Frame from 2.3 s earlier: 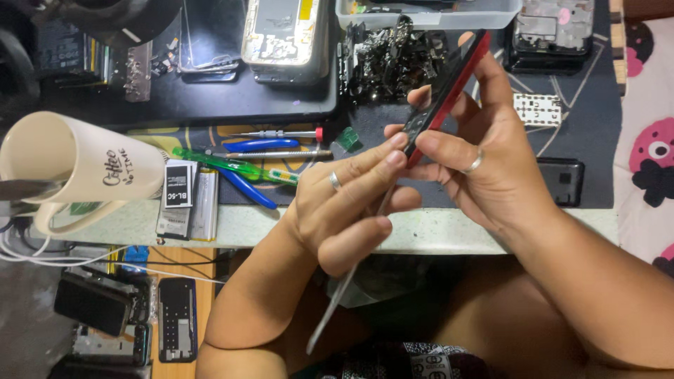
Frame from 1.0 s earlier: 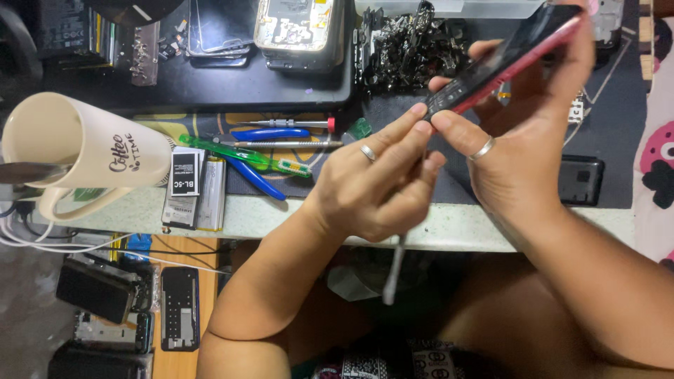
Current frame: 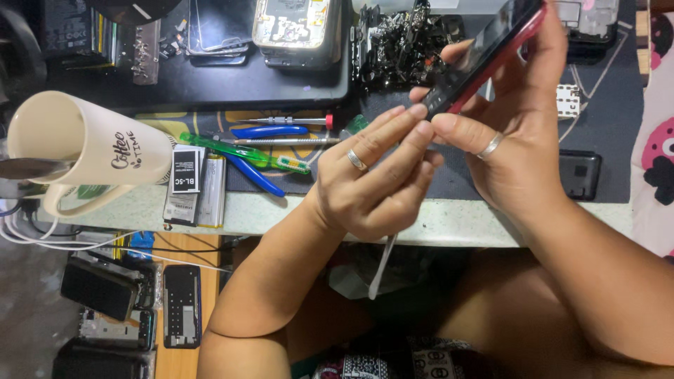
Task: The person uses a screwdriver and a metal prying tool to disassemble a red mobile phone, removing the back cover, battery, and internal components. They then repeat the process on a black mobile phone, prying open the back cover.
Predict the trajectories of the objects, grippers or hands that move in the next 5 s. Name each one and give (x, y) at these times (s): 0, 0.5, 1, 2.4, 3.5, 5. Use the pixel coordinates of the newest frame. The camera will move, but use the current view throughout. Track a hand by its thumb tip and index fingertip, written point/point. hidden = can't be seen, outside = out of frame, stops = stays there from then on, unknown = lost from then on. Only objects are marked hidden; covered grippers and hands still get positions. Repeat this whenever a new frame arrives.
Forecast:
red phone body: (490, 65) (467, 72) (467, 79) (442, 92) (434, 101) (494, 70)
metal prying tool: (398, 219) (361, 200) (403, 219) (382, 198) (375, 198) (311, 96)
black phone front cover with keypad: (479, 57) (456, 64) (458, 70) (433, 88) (424, 90) (392, 119)
left hand: (434, 152)/(414, 164) (422, 132)/(410, 131) (429, 154)/(405, 173) (422, 142)/(420, 128) (414, 135)/(408, 132) (371, 91)/(355, 82)
right hand: (440, 126)/(537, 6) (431, 136)/(520, 20) (408, 162)/(507, 30) (397, 163)/(476, 34) (398, 166)/(456, 45) (484, 104)/(485, 36)

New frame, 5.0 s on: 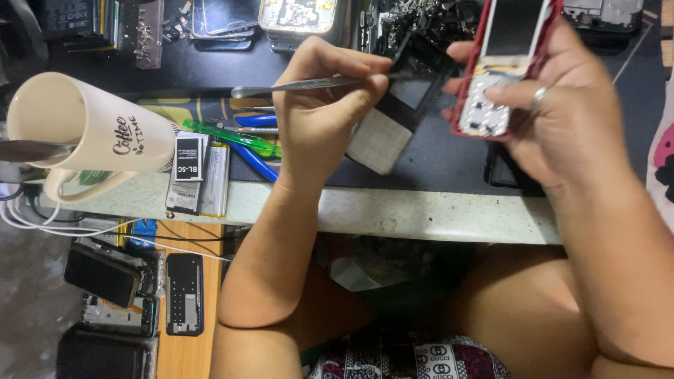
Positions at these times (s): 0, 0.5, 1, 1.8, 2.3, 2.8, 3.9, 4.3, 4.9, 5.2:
red phone body: (505, 58) (490, 61) (437, 81) (468, 65) (466, 74) (432, 108) (471, 81) (487, 68) stops
metal prying tool: (314, 84) (346, 85) (385, 143) (326, 116) (383, 123) (384, 124) (411, 187) (393, 178) (396, 174) (404, 165)
black phone front cover with keypad: (398, 107) (382, 179) stops
small white-edged LCD screen: (512, 26) (486, 27) (432, 77) (359, 78) (388, 166) stops
thin grey square backing sheet: hidden hidden hidden (461, 38) (460, 46) (416, 96) (440, 122) (432, 114) (425, 103) (429, 119)
orange flex cable with small module: hidden hidden hidden hidden hidden hidden (484, 50) (505, 35) (515, 30) (507, 31)
left hand: (377, 79)/(360, 70) (403, 103)/(389, 105) (419, 105)/(406, 59) (388, 83)/(383, 74) (415, 142)/(398, 121) (406, 95)/(417, 57) (416, 133)/(433, 121) (409, 120)/(427, 104) (413, 127)/(401, 122) (410, 119)/(401, 126)
right hand: (493, 94)/(497, 23) (481, 84)/(474, 28) (440, 115)/(444, 48) (467, 84)/(461, 34) (481, 61)/(465, 41) (443, 131)/(419, 72) (516, 34)/(470, 42) (546, 28)/(478, 51) (527, 43)/(483, 27) (501, 48)/(521, 26)

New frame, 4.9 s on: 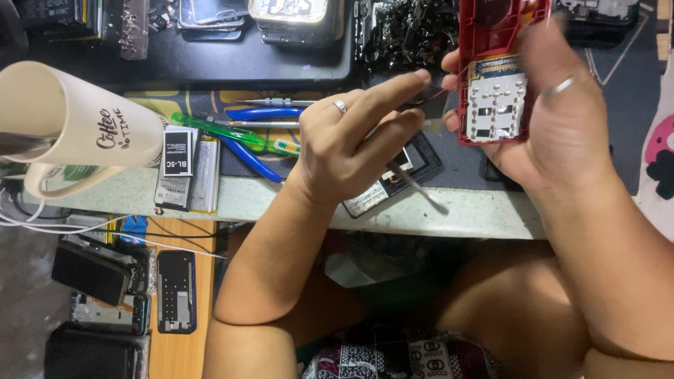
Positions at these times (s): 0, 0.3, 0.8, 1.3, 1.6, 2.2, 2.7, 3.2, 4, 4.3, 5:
red phone body: (497, 61) (497, 59) (528, 56) (437, 82) (409, 104) (406, 88) (410, 82) (426, 98) (430, 91) (437, 96) (442, 92)
metal prying tool: (398, 171) (406, 161) (391, 134) (365, 123) (355, 106) (383, 113) (386, 108) (374, 93) (396, 108) (387, 95) (360, 91)
thin grey square backing sheet: (434, 97) (435, 113) (415, 149) (398, 187) stops
orange flex cable with small module: (524, 21) (514, 23) (542, 21) (446, 58) (412, 77) hidden hidden (429, 67) hidden hidden (414, 64)
left hand: (416, 121)/(404, 116) (412, 113)/(403, 120) (396, 140)/(408, 119) (415, 102)/(395, 91) (417, 103)/(388, 88) (412, 93)/(394, 100) (412, 88)/(396, 96) (432, 90)/(415, 67) (421, 94)/(427, 70) (416, 87)/(411, 83) (411, 72)/(411, 55)
right hand: (537, 35)/(490, 18) (508, 40)/(529, 18) (606, 30)/(520, 41) (482, 46)/(433, 34) (438, 78)/(406, 57) (434, 80)/(408, 62) (444, 76)/(415, 65) (478, 72)/(433, 58) (424, 72)/(428, 35) (446, 61)/(440, 40) (498, 47)/(457, 21)

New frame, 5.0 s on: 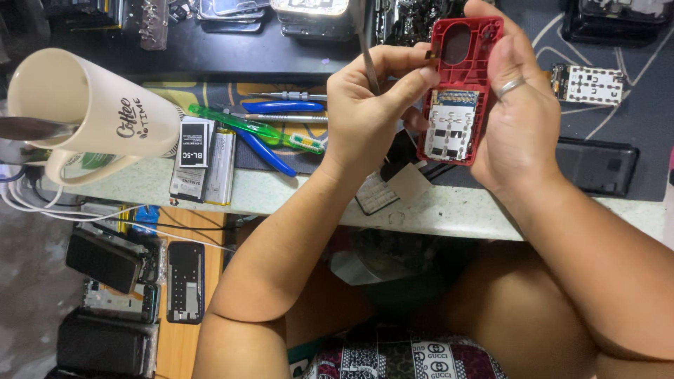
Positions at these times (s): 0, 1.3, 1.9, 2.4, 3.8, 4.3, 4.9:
red phone body: (459, 92) (468, 92) (497, 99) (495, 107) (495, 111) (483, 110) (491, 103)
metal prying tool: (376, 89) (362, 81) (359, 36) (388, 36) (452, 107) (442, 135) (464, 148)
orange flex cable with small module: (432, 63) (427, 70) (456, 68) hidden (502, 67) (507, 67) (510, 73)
left hand: (428, 72)/(429, 55) (406, 62)/(410, 64) (389, 24)/(416, 48) (428, 23)/(449, 44) (492, 111)/(473, 117) (481, 109)/(477, 101) (478, 132)/(471, 133)
right hand: (518, 48)/(476, 21) (521, 33)/(476, 30) (553, 35)/(492, 42) (551, 43)/(500, 49) (526, 55)/(507, 52) (539, 47)/(501, 41) (545, 54)/(510, 42)

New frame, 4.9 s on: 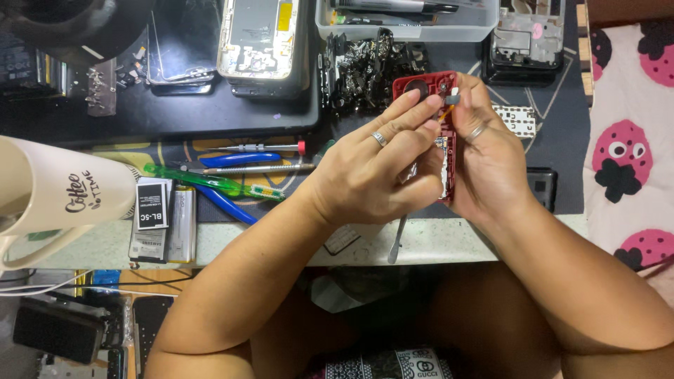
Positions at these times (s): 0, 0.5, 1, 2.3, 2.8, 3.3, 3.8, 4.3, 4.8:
red phone body: (434, 137) (438, 132) (451, 116) (450, 100) (443, 102) (438, 115) (454, 96) (473, 89) (479, 90)
metal prying tool: (415, 184) (339, 140) (342, 64) (393, 143) (426, 112) (393, 94) (321, 112) (380, 198) (394, 215)
orange flex cable with small module: (447, 109) (457, 104) (465, 96) (390, 177) stops
left hand: (426, 168)/(419, 170) (398, 113)/(387, 103) (373, 80)/(386, 61) (388, 153)/(370, 146) (419, 121)/(414, 98) (412, 116)/(403, 102) (353, 93)/(380, 111) (447, 175)/(450, 160) (444, 189)/(445, 190)
right hand: (473, 93)/(443, 82) (488, 93)/(442, 79) (506, 72)/(452, 63) (513, 64)/(450, 67) (509, 66)/(441, 69) (489, 70)/(442, 73) (517, 54)/(445, 60) (545, 56)/(468, 67) (562, 50)/(469, 71)

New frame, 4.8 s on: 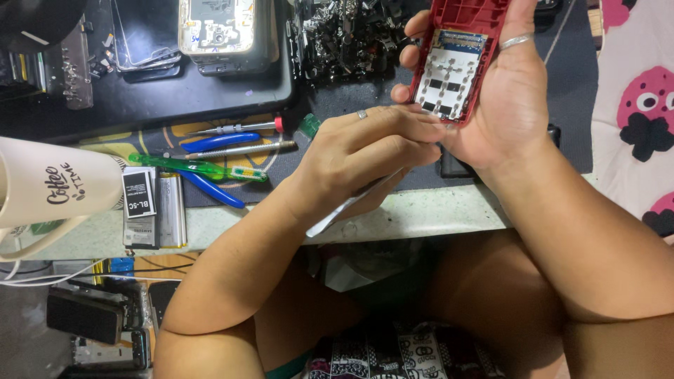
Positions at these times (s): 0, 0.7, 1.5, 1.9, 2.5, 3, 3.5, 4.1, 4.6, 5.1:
red phone body: (459, 44) (489, 36) (495, 49) (465, 50) (466, 45) (456, 46) (485, 20) (469, 29) (461, 37) (466, 39)
metal prying tool: (371, 185) (395, 200) (429, 208) (423, 203) (414, 191) (407, 196) (400, 192) (360, 164) (368, 165) (377, 174)
left hand: (422, 154)/(419, 154) (445, 152)/(435, 154) (442, 167)/(425, 186) (442, 174)/(440, 154) (435, 149)/(423, 158) (438, 140)/(422, 151) (428, 151)/(418, 159) (392, 135)/(402, 128) (400, 146)/(403, 140) (417, 135)/(395, 155)
right hand: outside/(446, 25) outside/(473, 17) (580, 9)/(472, 30) (540, 4)/(437, 38) (543, 3)/(436, 39) (531, 5)/(422, 42) outside/(477, 2) outside outside/(443, 19) outside/(449, 24)

